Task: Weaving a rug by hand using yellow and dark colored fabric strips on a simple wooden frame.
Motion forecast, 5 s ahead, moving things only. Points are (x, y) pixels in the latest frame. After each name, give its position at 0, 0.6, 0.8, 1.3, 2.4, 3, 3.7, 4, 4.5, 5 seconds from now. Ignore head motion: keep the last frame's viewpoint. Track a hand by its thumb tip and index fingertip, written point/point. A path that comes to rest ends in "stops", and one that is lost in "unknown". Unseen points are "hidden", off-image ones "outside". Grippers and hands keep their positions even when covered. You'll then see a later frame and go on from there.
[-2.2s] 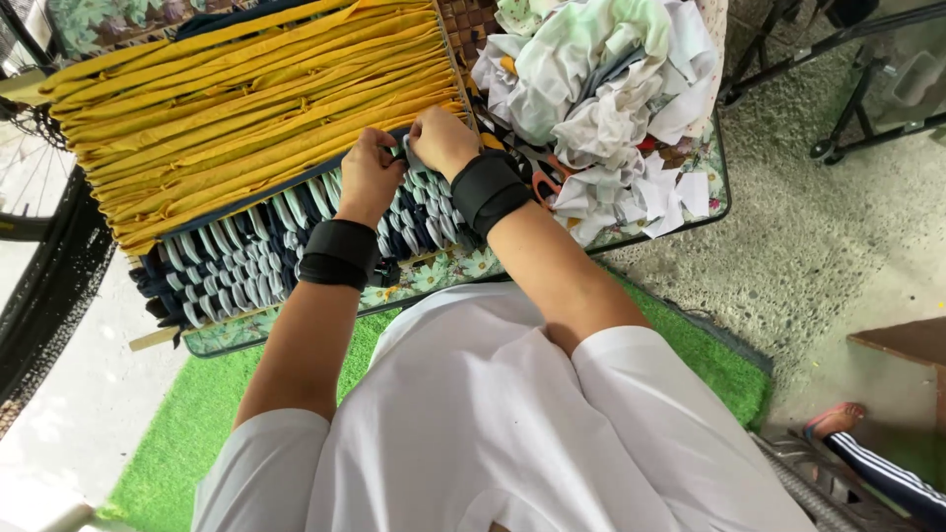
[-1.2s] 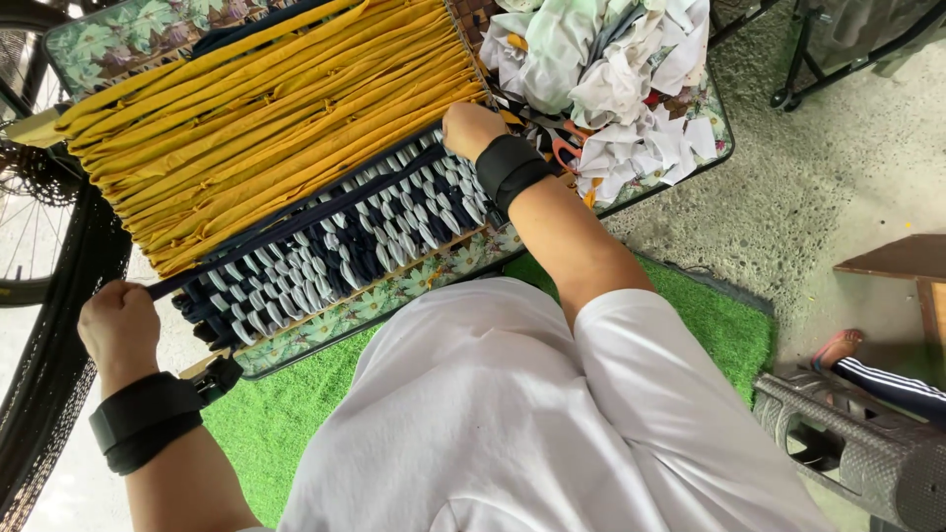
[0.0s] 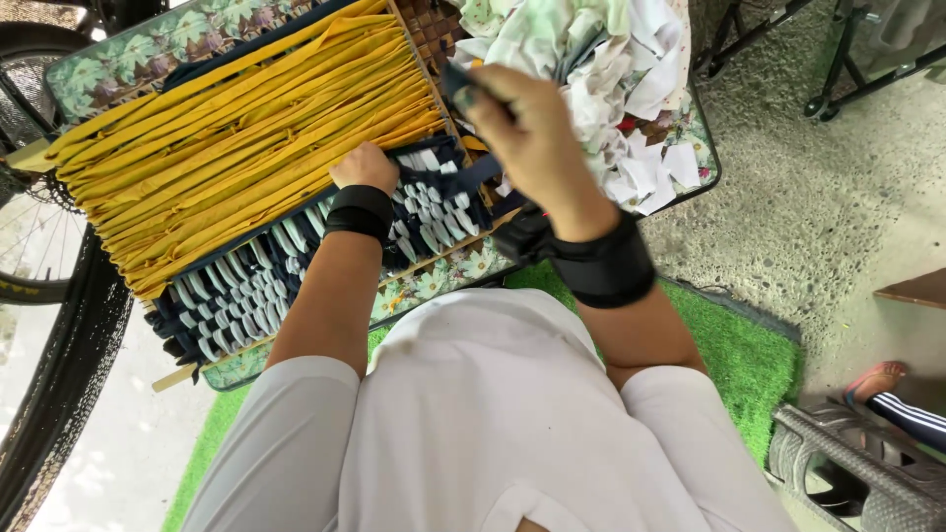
dark navy fabric strip: (480, 170) (419, 190) (378, 159) (285, 206) (367, 129) (500, 185) (374, 170) (346, 200) (259, 233) (263, 213)
left hand: (383, 155)/(357, 118) (385, 169)/(393, 166) (382, 167)/(373, 156) (151, 270)/(158, 266) (369, 140)/(378, 136) (400, 165)/(379, 141) (383, 176)/(373, 162) (311, 226)/(311, 221) (89, 305)/(99, 296) (140, 228)/(148, 224)
right hand: (464, 99)/(455, 96) (387, 155)/(393, 158) (376, 150)/(386, 151) (393, 141)/(401, 142) (369, 102)/(344, 86) (472, 93)/(474, 87) (370, 162)/(382, 167) (380, 156)/(387, 162) (396, 158)/(397, 160) (275, 170)/(268, 132)

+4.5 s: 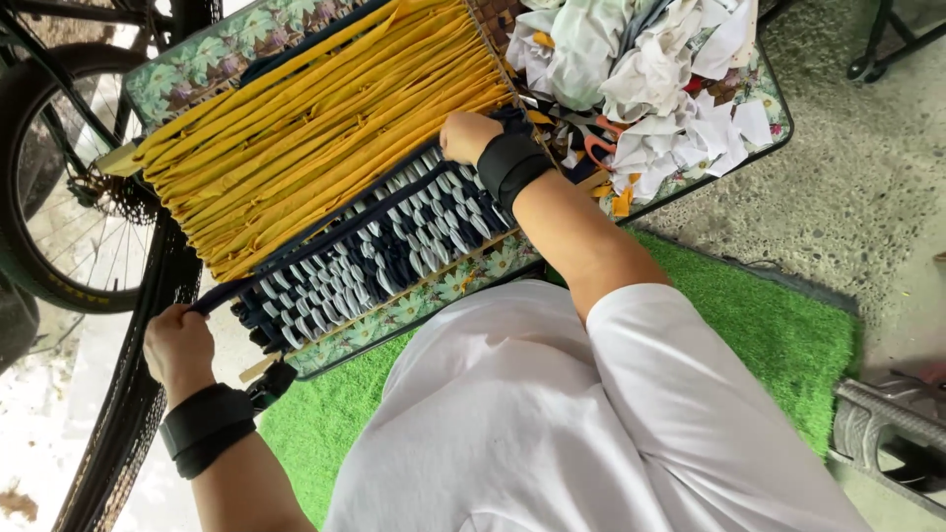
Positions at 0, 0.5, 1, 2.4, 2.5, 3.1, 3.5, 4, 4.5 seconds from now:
dark navy fabric strip: (325, 236) (351, 213) (574, 138) (397, 196) (378, 211) (340, 245) (345, 164) (591, 149) (472, 199)
left hand: (186, 313)/(192, 305) (246, 235)/(253, 231) (463, 159)/(468, 157) (381, 207)/(381, 192) (340, 233)/(344, 235) (207, 320)/(219, 318) (316, 176)/(329, 172) (444, 172)/(442, 174) (433, 184)/(425, 190)
right hand: (449, 153)/(450, 155) (366, 171)/(357, 136) (614, 46)/(583, 41) (412, 166)/(422, 169) (415, 167)/(427, 169) (459, 168)/(470, 169) (347, 200)/(313, 137) (586, 75)/(591, 40) (441, 154)/(445, 156)

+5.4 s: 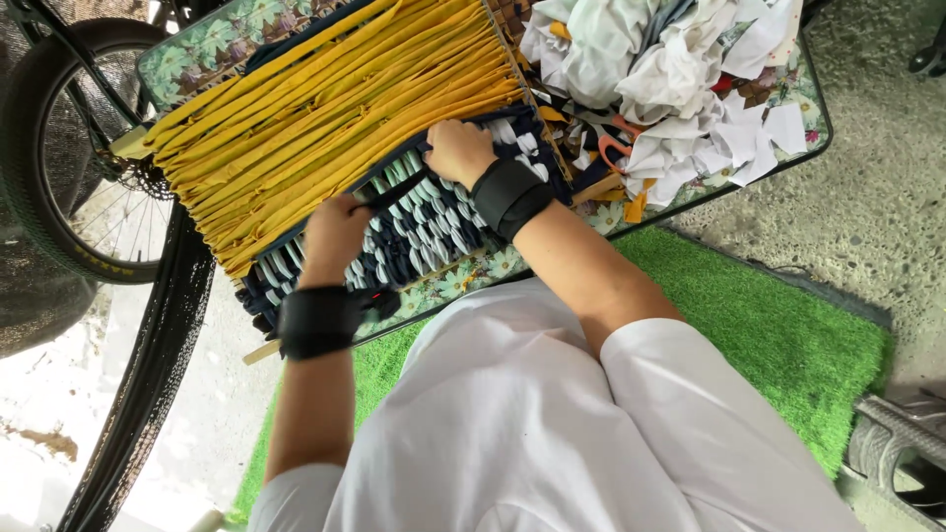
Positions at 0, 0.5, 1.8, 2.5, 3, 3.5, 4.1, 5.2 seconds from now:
dark navy fabric strip: (398, 191) (339, 213) (513, 183) (436, 163) (354, 199) (341, 213) (419, 147) (470, 147)
left hand: (363, 209)/(364, 207) (209, 286)/(216, 279) (452, 156)/(418, 119) (444, 162)/(432, 143) (249, 244)/(254, 240) (235, 269)/(243, 262) (437, 169)/(449, 159) (466, 150)/(462, 152)
right hand: (428, 156)/(433, 140) (450, 142)/(446, 130) (524, 107)/(512, 106) (434, 162)/(439, 162) (442, 147)/(458, 148) (445, 138)/(453, 143) (419, 143)/(392, 108) (472, 147)/(477, 145)

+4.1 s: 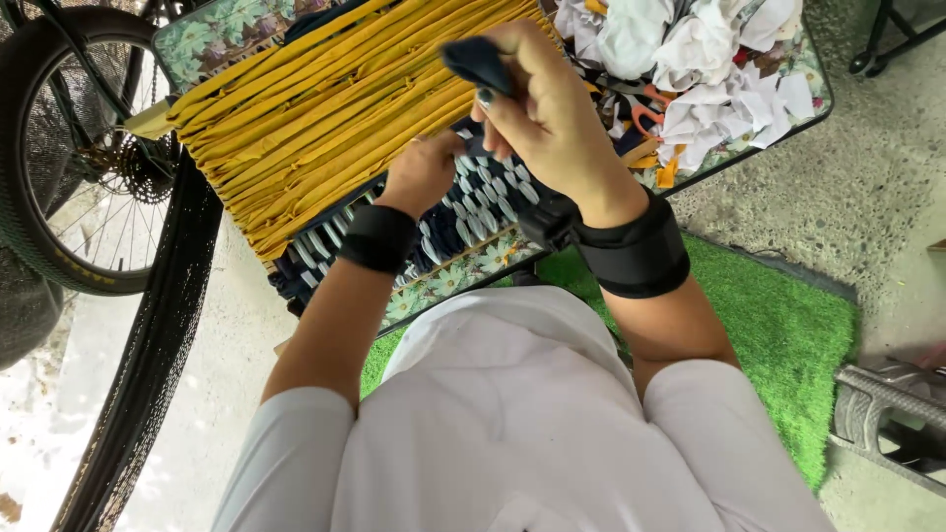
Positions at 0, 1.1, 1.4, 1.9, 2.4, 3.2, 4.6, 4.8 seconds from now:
dark navy fabric strip: (485, 103) (474, 141) (466, 140) (461, 145) (418, 196) (599, 83) (454, 165) (420, 194)
left hand: (452, 157)/(464, 147) (470, 145)/(465, 149) (465, 155)/(463, 138) (441, 161)/(433, 163) (337, 255)/(331, 262) (520, 109)/(525, 110) (459, 169)/(446, 156) (377, 226)/(374, 218)
right hand: (483, 101)/(466, 64) (479, 140)/(483, 138) (470, 154)/(463, 152) (478, 118)/(492, 118) (508, 122)/(518, 119) (587, 35)/(567, 12) (453, 147)/(466, 150) (457, 143)/(468, 152)

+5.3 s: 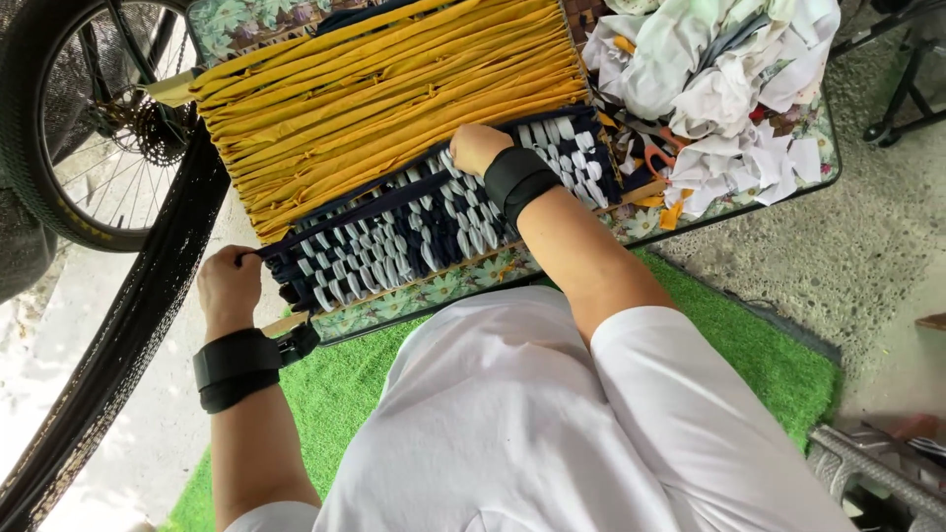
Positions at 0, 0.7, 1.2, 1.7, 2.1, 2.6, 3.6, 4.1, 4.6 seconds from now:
dark navy fabric strip: (358, 213) (502, 102) (552, 137) (456, 176) (395, 167) (305, 217) (433, 131) (456, 150) (418, 178)
left hand: (250, 255)/(249, 252) (462, 145)/(461, 150) (461, 161)/(435, 142) (449, 170)/(446, 172) (397, 174)/(383, 155) (184, 265)/(200, 266) (432, 170)/(438, 165) (417, 140)/(401, 125) (409, 171)/(410, 163)
right hand: (465, 162)/(466, 166) (489, 103)/(470, 87) (556, 121)/(561, 91) (454, 159)/(457, 159) (395, 168)/(407, 169) (395, 162)/(412, 159) (437, 124)/(424, 96) (460, 134)/(457, 131) (413, 166)/(419, 170)

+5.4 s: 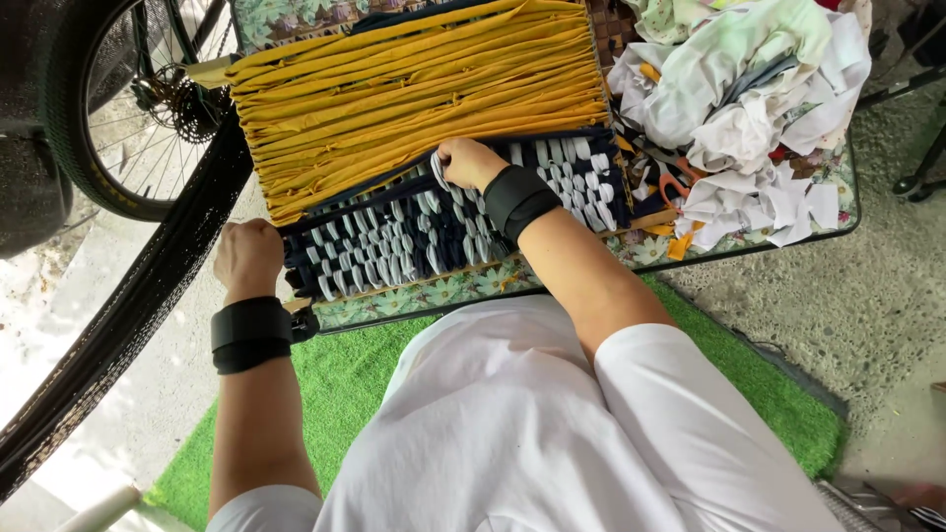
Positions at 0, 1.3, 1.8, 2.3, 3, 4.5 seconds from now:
dark navy fabric strip: (362, 204) (387, 216) (388, 171) (493, 181) (461, 194) (434, 192)
left hand: (263, 229)/(272, 229) (291, 250)/(303, 247) (355, 170)/(368, 155) (451, 178)/(444, 169) (451, 192)/(449, 191) (400, 192)/(400, 192)
right hand: (447, 172)/(445, 173) (469, 167)/(476, 168) (376, 196)/(356, 152) (490, 152)/(478, 150) (466, 181)/(464, 184) (459, 173)/(470, 172)

